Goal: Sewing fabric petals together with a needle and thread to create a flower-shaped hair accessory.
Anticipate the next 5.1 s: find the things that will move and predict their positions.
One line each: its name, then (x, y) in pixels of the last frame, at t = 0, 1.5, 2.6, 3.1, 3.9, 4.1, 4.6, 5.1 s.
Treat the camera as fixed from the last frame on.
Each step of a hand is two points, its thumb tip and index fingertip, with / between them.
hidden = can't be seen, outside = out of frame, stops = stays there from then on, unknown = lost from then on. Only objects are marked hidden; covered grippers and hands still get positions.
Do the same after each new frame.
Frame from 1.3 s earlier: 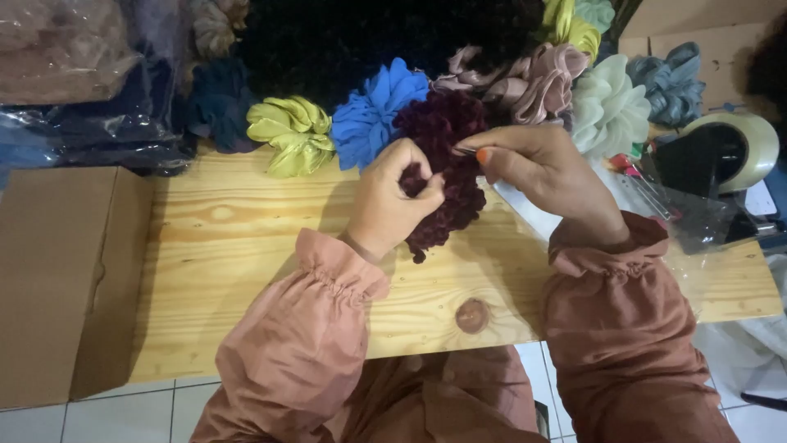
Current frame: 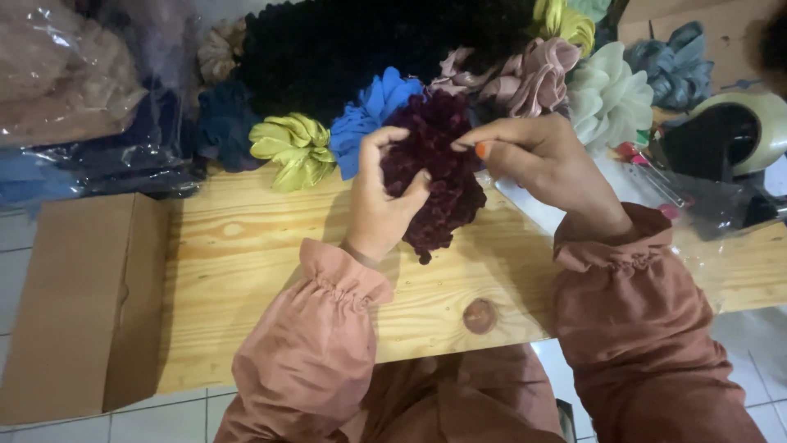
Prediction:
maroon fabric flower: (438, 170) (434, 155) (424, 157) (426, 158) (433, 160) stops
left hand: (423, 168)/(400, 126) (434, 194)/(425, 178) (426, 167)/(401, 176) (416, 169)/(400, 170) (418, 176)/(427, 171) (418, 176)/(427, 171) (429, 170)/(413, 170) (422, 173)/(425, 148)
right hand: (482, 151)/(460, 140) (476, 160)/(451, 151) (470, 158)/(447, 148) (479, 160)/(454, 151) (473, 158)/(448, 151) (468, 158)/(444, 149) (475, 160)/(454, 156) (478, 154)/(454, 153)

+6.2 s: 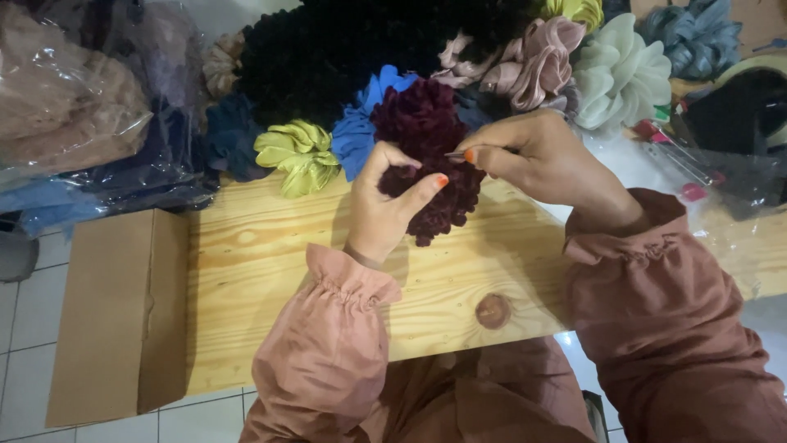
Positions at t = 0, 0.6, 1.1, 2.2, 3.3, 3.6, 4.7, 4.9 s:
small metal needle tool: (455, 155) (454, 156) (454, 155) (450, 155) (459, 157) (453, 167) (448, 177) (463, 149)
left hand: (441, 177)/(416, 165) (400, 163)/(397, 143) (395, 166)/(405, 137) (433, 176)/(414, 171) (440, 173)/(420, 138) (430, 166)/(415, 148) (433, 168)/(402, 146) (432, 173)/(406, 146)
right hand: (470, 152)/(453, 153) (465, 153)/(444, 160) (467, 156)/(447, 152) (467, 157)/(446, 151) (473, 155)/(448, 145) (469, 165)/(440, 161) (463, 176)/(438, 166) (478, 149)/(452, 137)

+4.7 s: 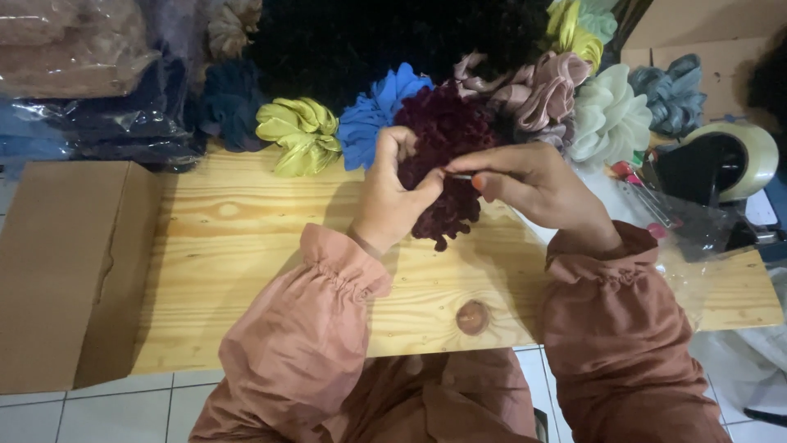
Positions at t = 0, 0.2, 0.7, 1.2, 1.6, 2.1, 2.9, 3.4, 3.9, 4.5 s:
maroon fabric flower: (443, 160) (444, 159) (445, 158) (446, 160) (445, 159) (447, 158) (443, 133) (440, 144) stops
small metal needle tool: (461, 176) (477, 153) (464, 171) (469, 167) (463, 165) (468, 159) (466, 109) (450, 150) (451, 143) (458, 139)
left hand: (438, 169)/(412, 142) (437, 173)/(417, 142) (443, 174)/(422, 145) (447, 170)/(432, 149) (438, 175)/(432, 149) (431, 168)/(427, 142) (430, 140)/(418, 116) (422, 139)/(403, 111) (430, 148)/(409, 112) (416, 146)/(393, 119)
right hand: (476, 178)/(452, 164) (492, 155)/(468, 140) (483, 172)/(454, 160) (486, 170)/(456, 170) (482, 170)/(460, 163) (482, 163)/(462, 156) (480, 112)/(463, 101) (460, 153)/(440, 143) (461, 145)/(444, 135) (470, 139)/(453, 135)

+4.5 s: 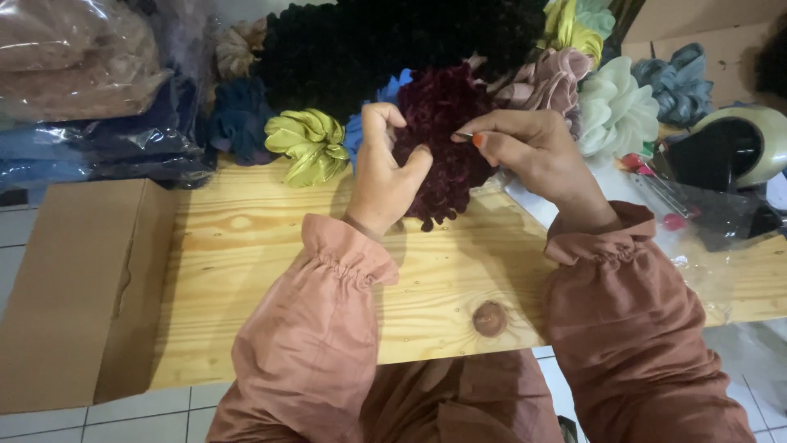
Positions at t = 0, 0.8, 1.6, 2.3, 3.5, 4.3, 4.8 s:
small metal needle tool: (465, 135) (457, 150) (467, 127) (460, 135) (475, 115) (470, 127) (462, 138)
left hand: (422, 147)/(398, 121) (431, 129)/(408, 124) (426, 149)/(408, 122) (430, 145)/(414, 126) (430, 151)/(431, 133) (425, 143)/(421, 127) (432, 145)/(418, 144)
right hand: (477, 134)/(459, 132) (479, 157)/(454, 135) (483, 129)/(461, 121) (474, 140)/(452, 130) (488, 121)/(468, 105) (483, 130)/(463, 116) (475, 141)/(452, 129)

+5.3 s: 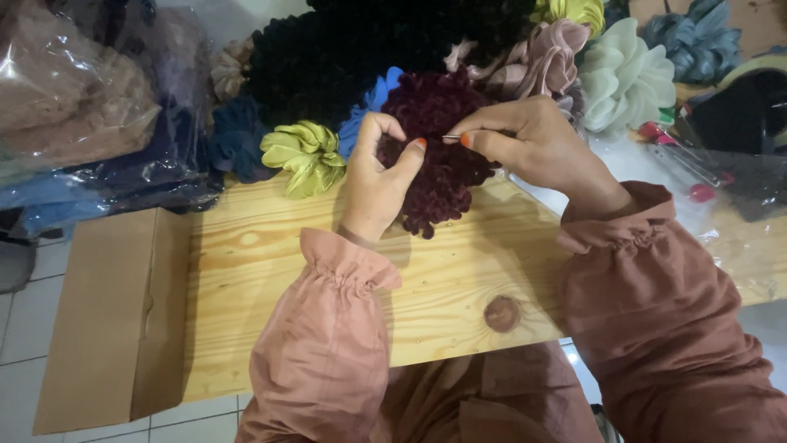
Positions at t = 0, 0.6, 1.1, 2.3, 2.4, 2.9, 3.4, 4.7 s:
maroon fabric flower: (438, 148) (438, 153) (439, 165) stops
small metal needle tool: (453, 137) (473, 117) (445, 146) (451, 135) (449, 142) (443, 146) (448, 140) (453, 136)
left hand: (419, 139)/(401, 132) (430, 145)/(412, 113) (438, 160)/(418, 122) (437, 161)/(420, 127) (438, 155)/(420, 135) (443, 157)/(421, 138) (436, 156)/(417, 136) (435, 150)/(418, 129)
right hand: (462, 133)/(444, 132) (482, 121)/(463, 77) (454, 144)/(433, 133) (460, 137)/(443, 126) (453, 144)/(438, 134) (452, 146)/(433, 134) (454, 139)/(444, 137) (469, 139)/(449, 131)

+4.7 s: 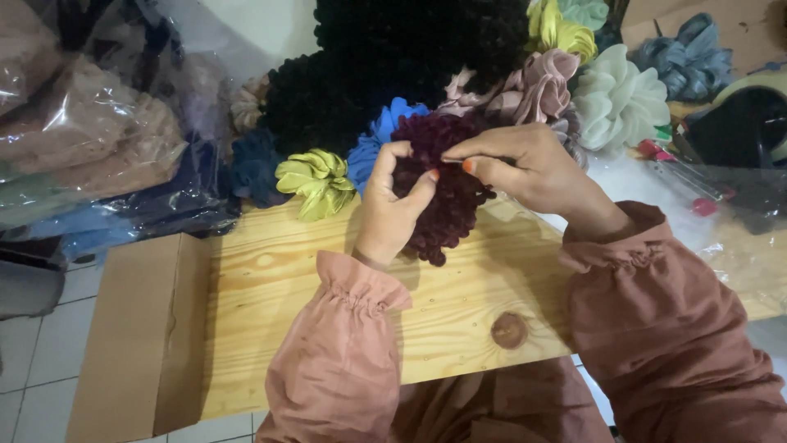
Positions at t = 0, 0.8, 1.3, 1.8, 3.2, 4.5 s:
left hand: (437, 172)/(421, 154) (432, 184)/(432, 164) (440, 172)/(425, 166) (434, 174)/(421, 165) (425, 182)/(433, 176) (446, 187)/(419, 158)

